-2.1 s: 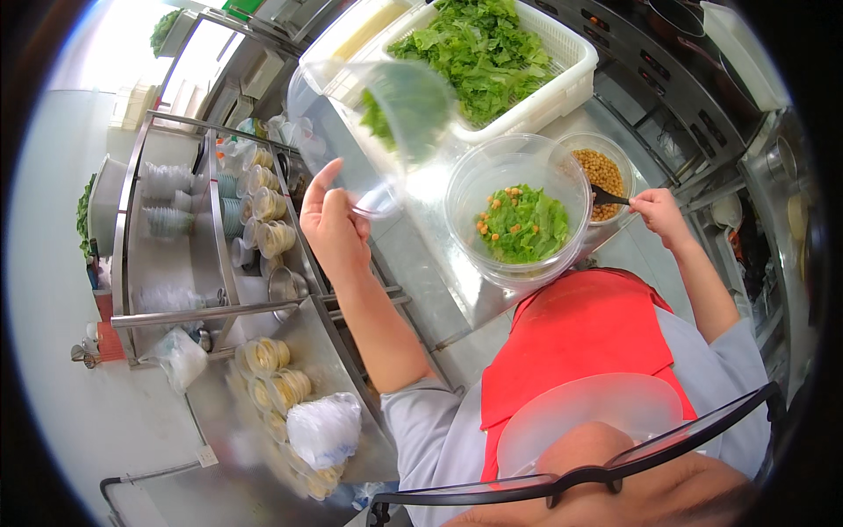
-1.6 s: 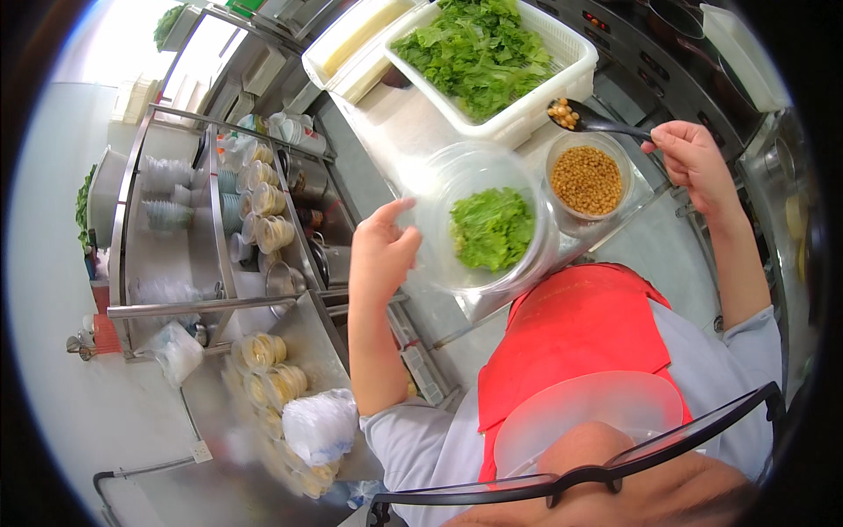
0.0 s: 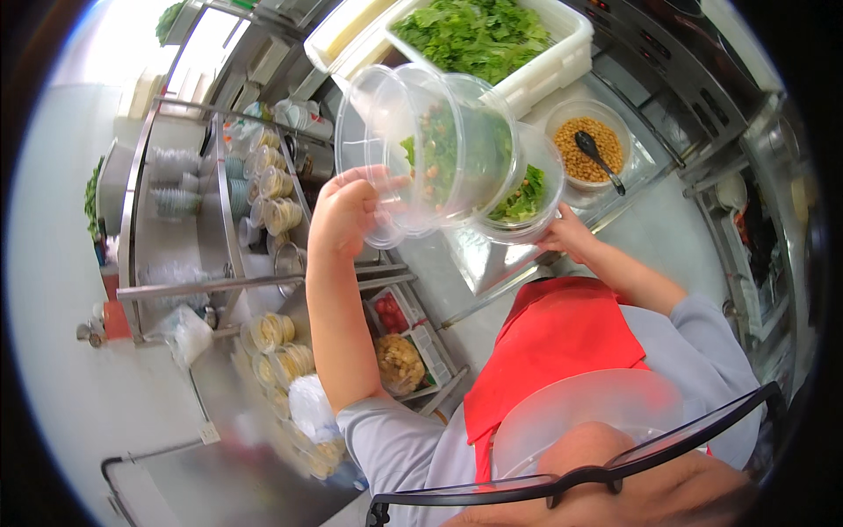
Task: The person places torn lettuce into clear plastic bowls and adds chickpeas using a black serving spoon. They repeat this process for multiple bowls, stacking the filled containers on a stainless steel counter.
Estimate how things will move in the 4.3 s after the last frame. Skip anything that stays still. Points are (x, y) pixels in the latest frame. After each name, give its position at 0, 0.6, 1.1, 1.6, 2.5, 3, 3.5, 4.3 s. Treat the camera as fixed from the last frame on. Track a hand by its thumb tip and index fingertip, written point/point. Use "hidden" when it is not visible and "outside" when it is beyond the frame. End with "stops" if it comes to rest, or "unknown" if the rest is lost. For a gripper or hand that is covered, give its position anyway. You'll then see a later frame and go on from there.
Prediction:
short stack of clear salad bowls: (428, 152) (268, 234) (202, 216) (196, 236) stops
tall stack of clear salad bowls: (516, 191) (421, 174) (293, 147) (215, 143) (182, 207) (180, 206) (177, 202) (175, 223)
white plastic tub: hidden hidden hidden (186, 185) (186, 185) (186, 185) (186, 189) (193, 169)
left hand: (370, 192)/(383, 171) (241, 274)/(247, 264) (198, 236)/(201, 233) (191, 239)/(200, 250) (204, 196)/(191, 218) (202, 199)/(191, 219) (199, 200)/(187, 218) (195, 220)/(186, 242)
right hand: (540, 221)/(548, 201) (446, 194)/(444, 190) (307, 155)/(309, 150) (218, 134)/(222, 137) (213, 162)/(211, 167) (216, 153)/(211, 153) (197, 185)/(187, 190) (200, 184)/(190, 190)

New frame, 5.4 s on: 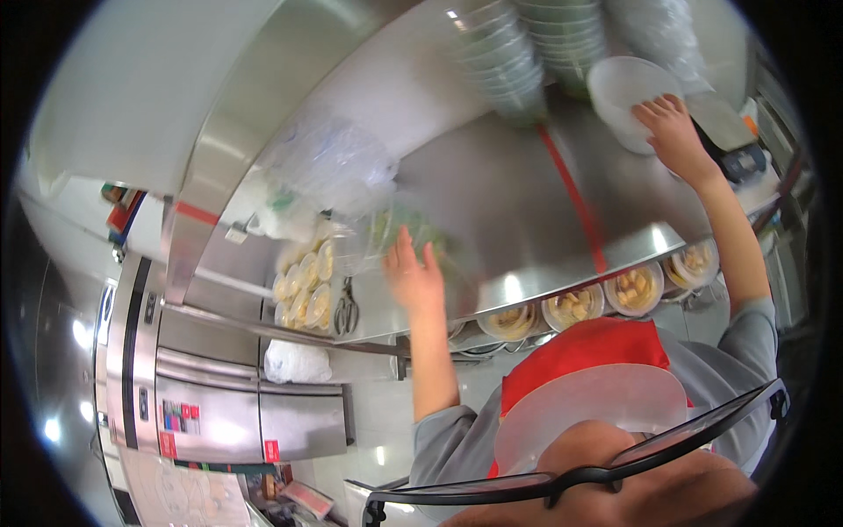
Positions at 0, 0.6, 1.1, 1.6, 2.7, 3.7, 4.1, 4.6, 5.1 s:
clear tub of chickpeas: hidden hidden outside outside outside outside outside (356, 425) (340, 344)
short stack of clear salad bowls: (402, 244) (529, 132) hidden hidden hidden (488, 93) stops
white plastic tub: (632, 100) (647, 92) hidden hidden hidden hidden hidden hidden hidden
bagged stack of empty bowls: (298, 361) (298, 361) (298, 361) (298, 361) (301, 410) outside stops
left hand: (425, 244)/(412, 232) (549, 179)/(548, 171) (417, 349)/(414, 343) (375, 465)/(374, 461) (310, 428)/(317, 421) (467, 507)/(480, 502) (358, 511)/(377, 513) (349, 415)/(362, 407) (352, 353)/(367, 359)
right hand: (655, 136)/(639, 112) (653, 130)/(645, 87) (506, 294)/(489, 281) (331, 381)/(333, 365) (311, 373)/(318, 373) outside (356, 518)/(365, 521) outside outside

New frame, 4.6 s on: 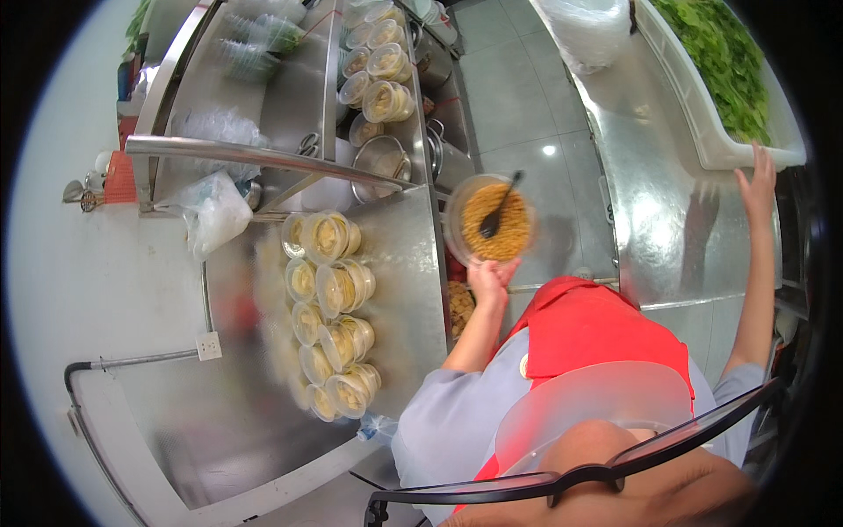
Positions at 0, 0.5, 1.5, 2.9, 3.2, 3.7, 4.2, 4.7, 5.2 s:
clear tub of chickpeas: (491, 223) (385, 265) (395, 259) stops
bagged stack of empty bowls: (586, 29) (586, 29) (629, 57) (649, 95) stops
white basket of lettuce: (724, 72) (724, 88) (747, 83) (776, 110) stops
empty clear plastic bowl: hidden hidden hidden (646, 186) (673, 189) (672, 208) (672, 208) (672, 208) (693, 216)
handful of lettuce leaves: hidden hidden hidden hidden hidden hidden hidden (768, 140) (730, 151)
left hand: (492, 264)/(481, 249) (405, 262)/(425, 259) (648, 95)/(643, 81) (616, 216)/(614, 215) (623, 211)/(621, 211) (636, 201)/(627, 200) (652, 204)/(644, 196) (660, 206)/(650, 200) (692, 201)/(678, 174)
right hand: (740, 171)/(749, 141) (725, 186)/(738, 170) (738, 190)/(750, 182) (724, 216)/(723, 209) (671, 233)/(660, 220) (718, 188)/(717, 186) (755, 149)/(758, 138) (775, 130)/(769, 114) (745, 140)/(738, 123)

